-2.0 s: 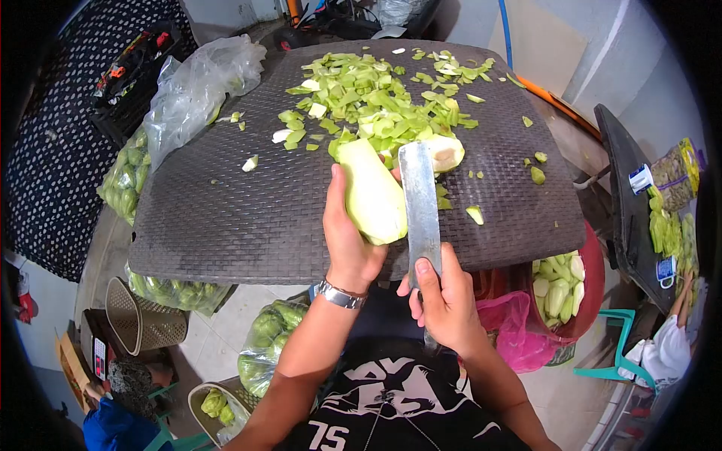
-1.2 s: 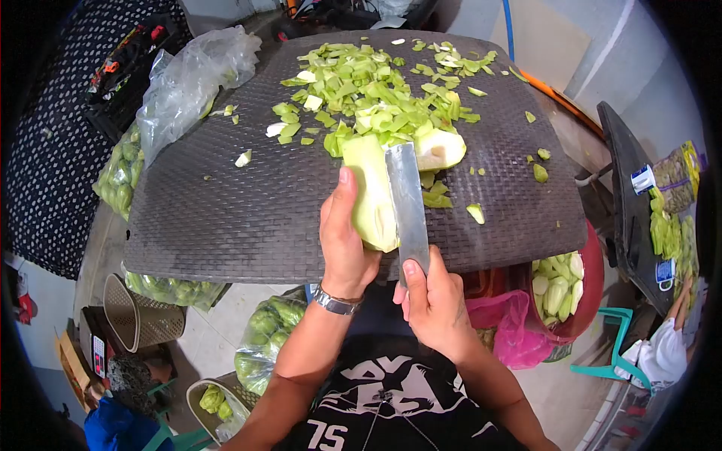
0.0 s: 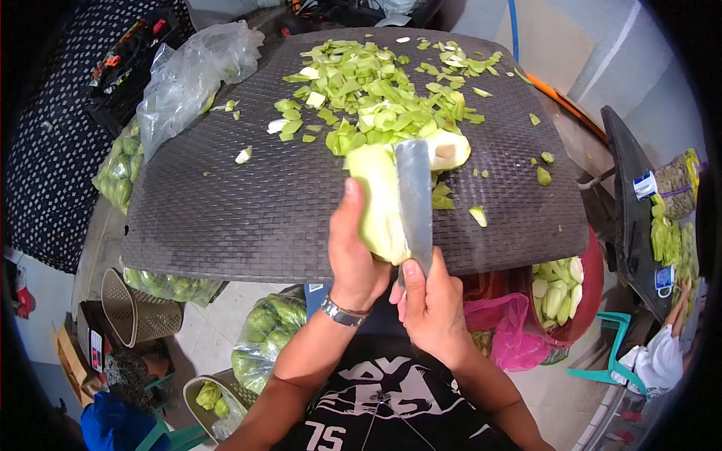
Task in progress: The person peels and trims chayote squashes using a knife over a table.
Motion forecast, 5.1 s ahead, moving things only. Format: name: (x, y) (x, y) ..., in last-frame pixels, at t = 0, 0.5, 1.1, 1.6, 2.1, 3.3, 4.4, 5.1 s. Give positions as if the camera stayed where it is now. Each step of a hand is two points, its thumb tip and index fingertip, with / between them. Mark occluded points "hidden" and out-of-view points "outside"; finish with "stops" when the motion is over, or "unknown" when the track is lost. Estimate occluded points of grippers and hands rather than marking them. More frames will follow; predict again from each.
large kitchen knife with black handle: (419, 235) (421, 235) (421, 228) (412, 229) (408, 249) (390, 228) stops
peeled chayote half: (378, 203) (382, 207) (386, 198) (376, 196) (369, 175) (357, 164) (362, 187) (366, 189)
left hand: (340, 182)/(391, 174) (342, 185)/(390, 177) (359, 171)/(406, 169) (354, 169)/(387, 170) (343, 147)/(373, 148) (303, 145)/(359, 137) (302, 185)/(368, 153) (310, 191)/(370, 159)
right hand: (406, 264)/(406, 264) (413, 266)/(414, 266) (409, 252)/(411, 255) (406, 245)/(407, 253) (406, 276)/(407, 277) (393, 255)/(419, 247) (403, 247)/(421, 246) (403, 251)/(418, 254)

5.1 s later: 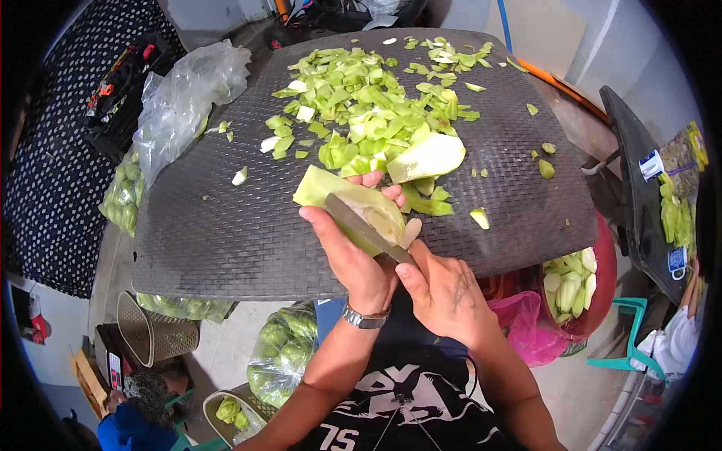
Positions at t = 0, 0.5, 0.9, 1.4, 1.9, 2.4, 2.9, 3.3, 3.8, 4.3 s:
large kitchen knife with black handle: (387, 247) (384, 246) (392, 252) (410, 242) (409, 255) (414, 255) (409, 258) (411, 249) (406, 229) (388, 179)
peeled chayote half: (353, 207) (354, 206) (331, 188) (346, 190) (348, 194) (359, 197) (361, 202) (368, 201) (364, 174) (344, 127)
left hand: (295, 215)/(356, 175) (323, 207)/(351, 179) (283, 181)/(323, 158) (303, 172)/(338, 153) (308, 175)/(340, 157) (322, 178)/(355, 160) (330, 181)/(369, 169) (339, 181)/(373, 172) (348, 150)/(371, 156) (347, 108)/(350, 113)
right hand: (398, 266)/(416, 265) (395, 268)/(408, 272) (417, 291)/(425, 280) (417, 262)/(417, 267) (411, 273)/(415, 277) (415, 276)/(422, 281) (408, 279)/(417, 282) (410, 270)/(417, 271) (405, 237)/(401, 240) (382, 171)/(373, 175)

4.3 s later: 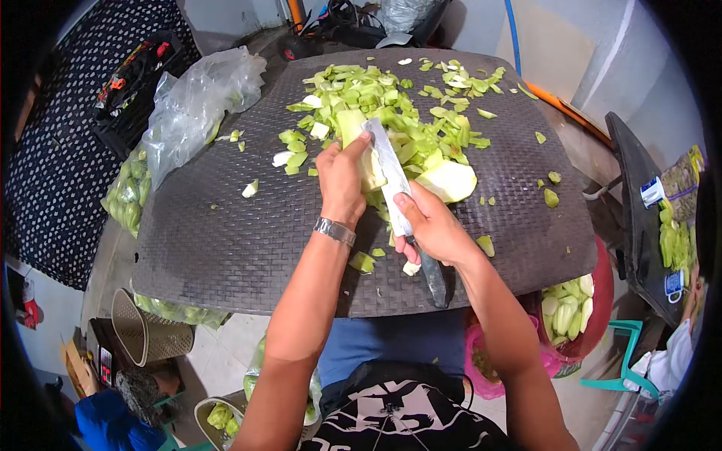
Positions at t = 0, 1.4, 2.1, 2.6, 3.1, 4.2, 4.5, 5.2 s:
large kitchen knife with black handle: (402, 205) (385, 218) (407, 215) (408, 212) (386, 222) (385, 222) (390, 220) (426, 225)
peeled chayote half: (361, 150) (344, 148) (357, 155) (348, 152) (331, 141) (343, 151) (349, 141) (350, 153)
left hand: (366, 132)/(368, 137) (325, 122)/(347, 123) (355, 130)/(367, 138) (337, 122)/(354, 130) (310, 118)/(331, 119) (319, 120)/(342, 126) (330, 118)/(354, 133) (347, 146)/(360, 138)
right hand: (397, 196)/(387, 200) (382, 220)/(384, 226) (409, 214)/(400, 224) (406, 210)/(407, 219) (384, 225)/(385, 231) (383, 225)/(385, 234) (395, 212)/(382, 233) (421, 219)/(410, 221)

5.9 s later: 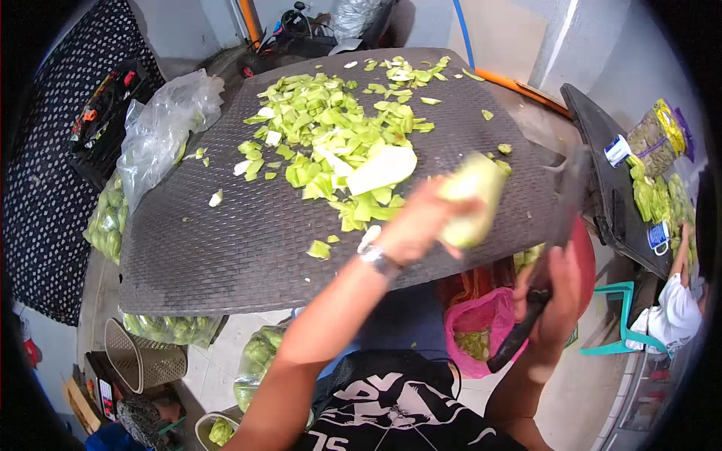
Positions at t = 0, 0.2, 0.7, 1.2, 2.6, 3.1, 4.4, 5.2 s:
large kitchen knife with black handle: (553, 259) (584, 274) (479, 236) (435, 185) (389, 278) (380, 284) (351, 265) (356, 271)
peeled chayote half: (472, 201) (560, 253) hidden hidden hidden hidden hidden hidden
peeled chayote half: (382, 169) (382, 169) (392, 165) (386, 188) (322, 212) (327, 208) (293, 196) (290, 218)
left hand: (479, 201)/(475, 195) (563, 259)/(558, 246) (391, 187)/(379, 160) (367, 196)/(356, 195) (291, 192)/(325, 177) (290, 193)/(337, 183) (256, 188)/(294, 169) (238, 200)/(283, 187)
right hand: (559, 246)/(542, 237) (602, 262)/(584, 236) (467, 227)/(459, 230) (404, 187)/(416, 193) (388, 291)/(390, 295) (379, 296)/(377, 298) (362, 286)/(354, 249) (361, 291)/(354, 245)

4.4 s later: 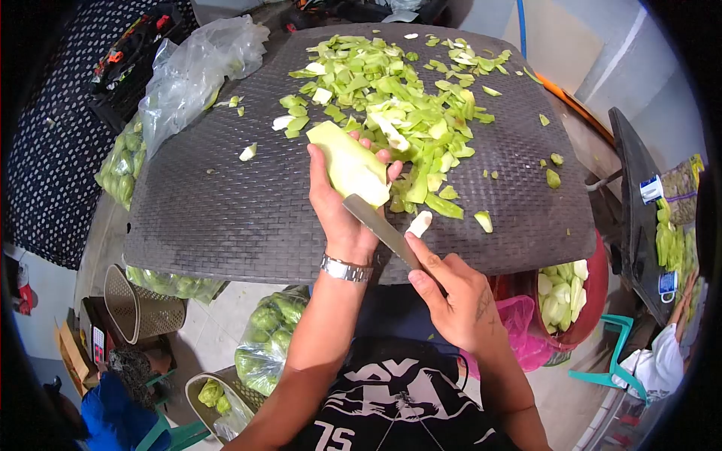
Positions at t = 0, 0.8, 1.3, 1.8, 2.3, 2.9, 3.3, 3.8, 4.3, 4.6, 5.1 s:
large kitchen knife with black handle: (406, 255) (412, 263) (418, 237) (395, 236) (393, 242) (408, 258) (421, 240) (416, 246) (414, 251) (430, 242) (426, 199)
peeled chayote half: (350, 165) (352, 193) (361, 196) (348, 173) (359, 182) (335, 180) (362, 193) (366, 194) (377, 177) (385, 181) (385, 192)
left hand: (307, 149)/(354, 135) (289, 160)/(350, 155) (316, 156)/(365, 157) (307, 156)/(349, 147) (312, 174)/(355, 157) (290, 165)/(327, 152) (331, 161)/(363, 151) (333, 162)/(367, 153) (347, 148)/(390, 152) (350, 144)/(388, 150) (354, 154)/(395, 160)
right hand: (414, 280)/(413, 237) (413, 285)/(415, 234) (421, 256)/(427, 208) (399, 252)/(412, 212) (395, 263)/(410, 243) (416, 282)/(414, 282) (429, 253)/(426, 214) (421, 263)/(421, 225) (420, 271)/(418, 231) (435, 228)/(411, 211) (399, 213)/(421, 180)

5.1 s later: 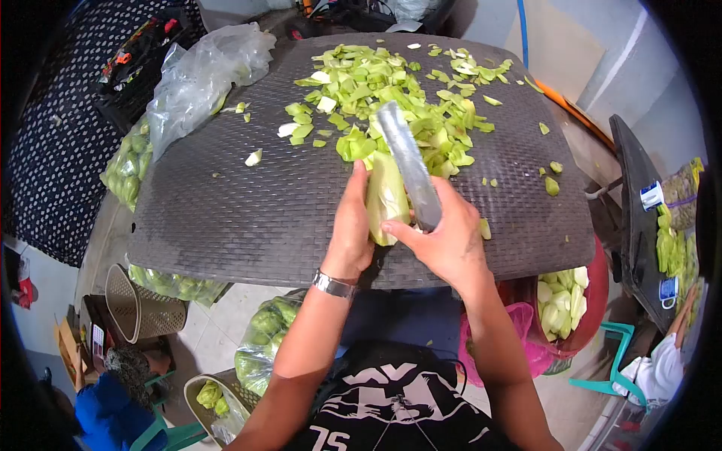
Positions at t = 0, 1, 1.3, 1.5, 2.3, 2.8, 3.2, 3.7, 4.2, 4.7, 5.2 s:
large kitchen knife with black handle: (425, 205) (458, 217) (457, 217) (460, 221) (460, 222) (459, 222) (458, 223) (458, 222) (459, 223) (457, 221) (470, 222)
peeled chayote half: (386, 198) (392, 192) (608, 291) hidden hidden hidden hidden hidden hidden hidden hidden
left hand: (356, 161)/(396, 167) (397, 184)/(396, 173) (611, 293)/(604, 272) (587, 284)/(581, 256) (306, 382)/(301, 382) (305, 385)/(299, 385) (296, 389)/(289, 372) (298, 382)/(291, 379) (289, 383)/(283, 383) (307, 394)/(303, 366) (269, 379)/(255, 340)
right hand: (398, 218)/(420, 187) (445, 215)/(444, 211) (444, 213)/(442, 214) (448, 214)/(448, 214) (447, 214)/(446, 216) (446, 217)/(445, 217) (445, 219)/(444, 217) (444, 218)/(444, 218) (445, 219)/(445, 219) (445, 220)/(444, 220) (459, 211)/(452, 215)

